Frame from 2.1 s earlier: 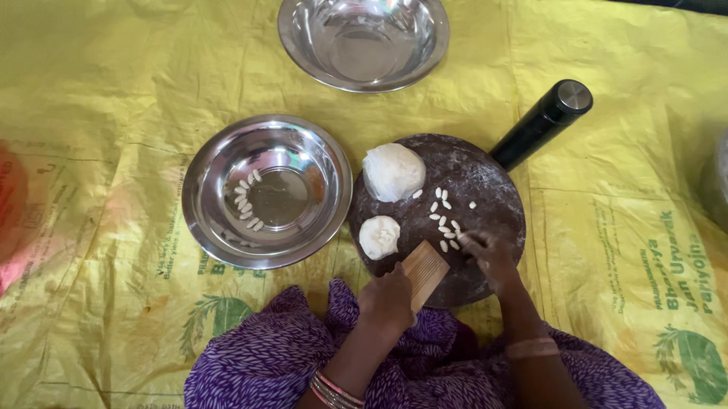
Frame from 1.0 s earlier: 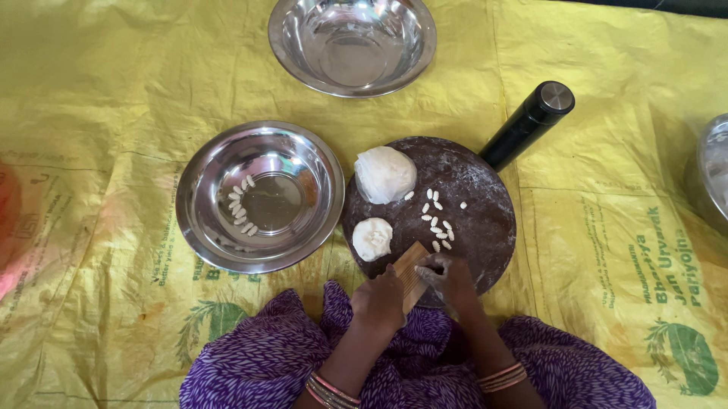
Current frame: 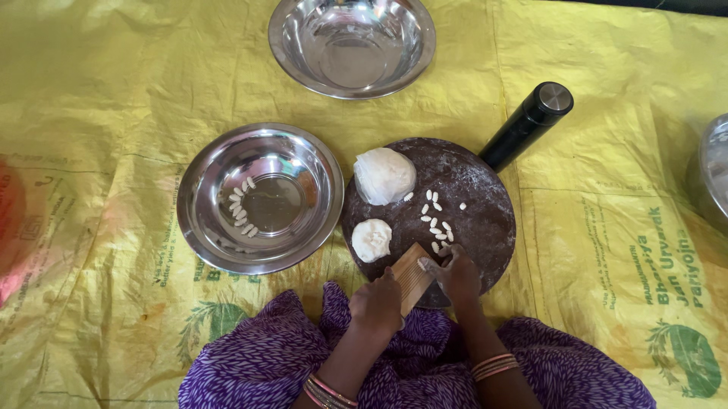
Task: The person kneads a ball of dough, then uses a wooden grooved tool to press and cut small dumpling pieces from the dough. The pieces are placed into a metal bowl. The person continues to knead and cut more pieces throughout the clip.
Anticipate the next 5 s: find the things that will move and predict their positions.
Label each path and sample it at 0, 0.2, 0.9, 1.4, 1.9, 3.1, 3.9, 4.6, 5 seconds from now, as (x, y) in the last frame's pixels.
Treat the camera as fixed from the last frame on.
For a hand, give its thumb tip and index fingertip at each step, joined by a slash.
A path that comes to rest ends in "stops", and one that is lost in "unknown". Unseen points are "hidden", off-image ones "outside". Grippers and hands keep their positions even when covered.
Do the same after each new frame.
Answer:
small white dough piece: (422, 264) (425, 261) (430, 259) (430, 257) (435, 255) hidden hidden hidden hidden
small white dough piece: (462, 206) (462, 206) (462, 206) (462, 206) (462, 206) (423, 269) (417, 269) (419, 266) (421, 262)
right hand: (421, 264)/(444, 257) (426, 261)/(447, 255) (450, 253)/(458, 254) (427, 260)/(436, 256) (461, 236)/(471, 223) (421, 270)/(421, 265) (416, 270)/(421, 266) (415, 265)/(438, 263) (418, 263)/(440, 266)

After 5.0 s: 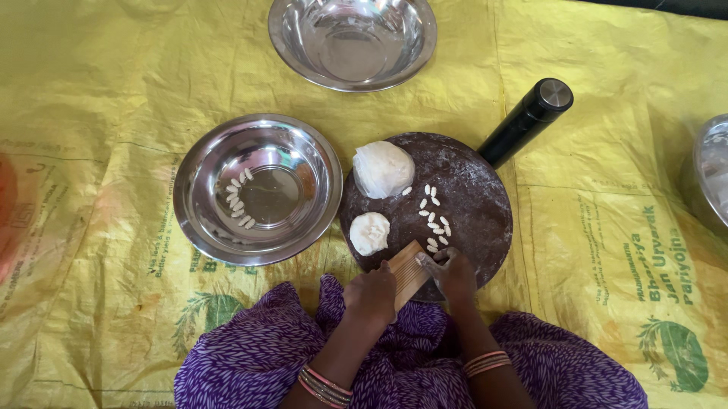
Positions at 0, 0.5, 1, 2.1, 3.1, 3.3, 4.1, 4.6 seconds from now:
grooved wooden board: (404, 275) (405, 275) (408, 274) (396, 279) (397, 280) (402, 287) (431, 271) (519, 226)
small white dough piece: (420, 259) (426, 256) (429, 254) hidden (440, 244) stops
left hand: (389, 323)/(381, 260) (389, 321)/(381, 259) (392, 321)/(382, 261) (393, 321)/(375, 273) (392, 322)/(382, 294) (397, 329)/(387, 299) (418, 321)/(419, 283) (431, 358)/(431, 323)
right hand: (417, 259)/(438, 262) (426, 254)/(442, 259) (435, 253)/(444, 258) (447, 265)/(435, 241) (472, 255)/(474, 238) (470, 260)/(476, 233) (438, 287)/(420, 296) (497, 250)/(522, 231)

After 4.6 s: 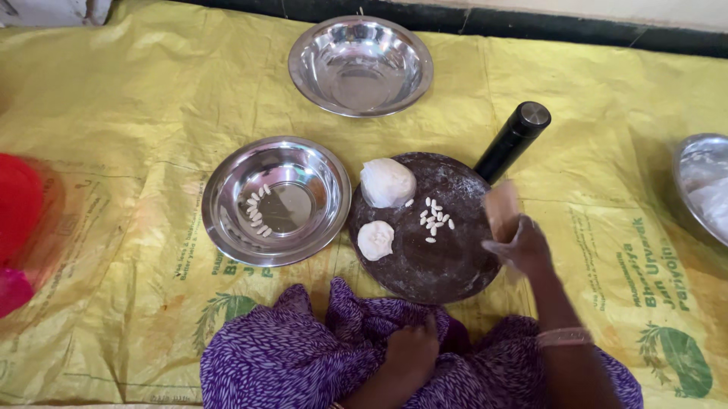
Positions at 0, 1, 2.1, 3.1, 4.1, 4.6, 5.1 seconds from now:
grooved wooden board: (505, 227) (506, 252) stops
steel bowl with dough pieces: (276, 201) (282, 192) (337, 183) (396, 322) (408, 322) (397, 317) (401, 322)
small white dough piece: (409, 202) (409, 202) (409, 202) (409, 202) (409, 202) (404, 197) (397, 272)
left hand: (427, 348)/(427, 316) (324, 244)/(300, 241) (326, 250)/(327, 246) (329, 285)/(333, 268) (345, 282)/(343, 252) (347, 288)/(342, 248) (342, 283)/(332, 247)
right hand: (486, 249)/(507, 232) (449, 283)/(456, 256) (456, 286)/(461, 271) (472, 282)/(475, 273) (412, 205)/(411, 197) (397, 204)/(406, 199) (402, 273)/(405, 267)

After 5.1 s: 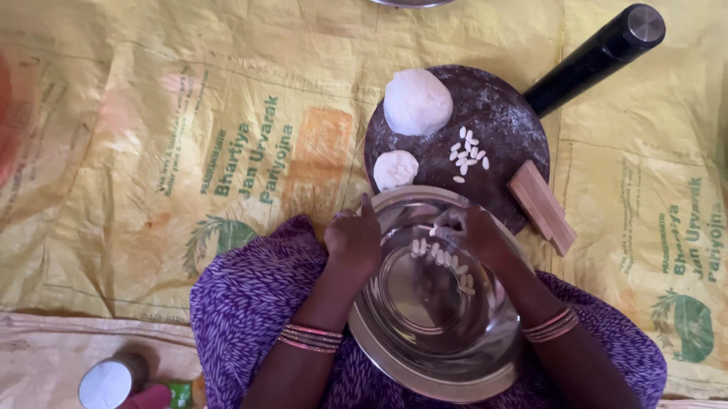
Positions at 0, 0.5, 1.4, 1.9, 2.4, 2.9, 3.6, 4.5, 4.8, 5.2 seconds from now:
small white dough piece: (458, 180) (458, 180) (465, 173) (409, 246) (409, 244) (411, 243) hidden hidden hidden hidden
small white dough piece: (433, 231) (415, 246) (414, 246) (414, 245) (414, 244) (416, 242) hidden hidden hidden hidden
small white dough piece: (486, 162) (486, 162) (486, 162) (486, 162) (486, 162) (491, 163) (403, 243) stops
right hand: (439, 233)/(442, 226) (437, 233)/(438, 225) (461, 175)/(470, 168) (413, 250)/(407, 242) (453, 195)/(453, 186) (491, 161)/(493, 150) (412, 245)/(405, 234) (466, 178)/(464, 171) (469, 175)/(465, 168) (462, 178)/(465, 174)

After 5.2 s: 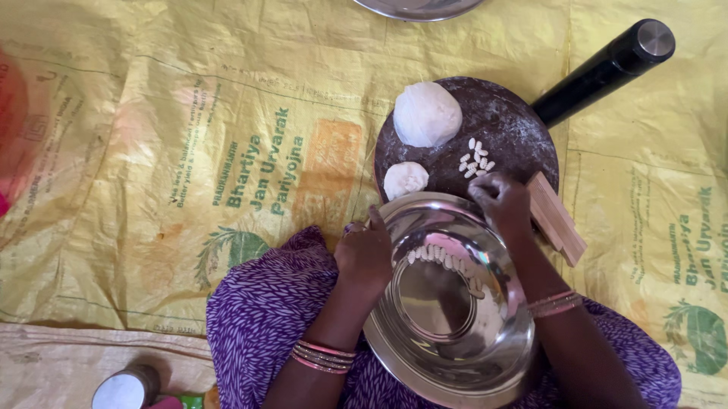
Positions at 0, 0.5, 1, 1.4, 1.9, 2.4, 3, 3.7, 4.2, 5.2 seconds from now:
small white dough piece: (474, 184) (402, 259) (404, 255) (403, 254) hidden hidden hidden hidden hidden hidden
small white dough piece: hidden hidden hidden (468, 173) (457, 186) (399, 258) (402, 259) hidden hidden hidden
right hand: (470, 189)/(473, 184) (401, 260)/(400, 250) (479, 178)/(482, 173) (468, 179)/(469, 167) (454, 188)/(457, 185) (412, 265)/(398, 258) (461, 167)/(462, 163) (470, 173)/(469, 166) (435, 229)/(434, 226) (472, 171)/(470, 161)

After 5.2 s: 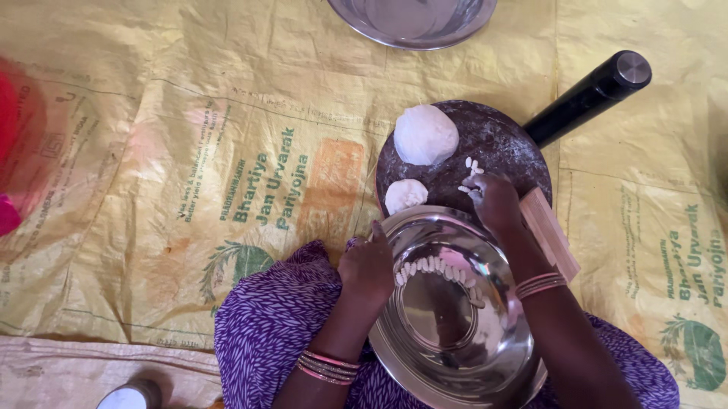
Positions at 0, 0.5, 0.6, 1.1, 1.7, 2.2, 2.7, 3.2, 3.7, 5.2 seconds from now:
small white dough piece: (463, 189) (452, 187) (432, 209) (400, 284) (399, 278) hidden hidden hidden hidden hidden
small white dough piece: hidden hidden (473, 190) (473, 190) (474, 190) (441, 222) hidden hidden hidden hidden
small white dough piece: hidden hidden (481, 191) (481, 191) (481, 191) (481, 191) (481, 191) (480, 190) (464, 203) (399, 292)
right hand: (470, 189)/(468, 180) (448, 191)/(447, 183) (426, 210)/(427, 205) (399, 285)/(396, 274) (486, 191)/(477, 183) (436, 228)/(442, 219) (419, 269)/(428, 247) (482, 192)/(495, 181) (475, 205)/(472, 197) (481, 188)/(491, 172)

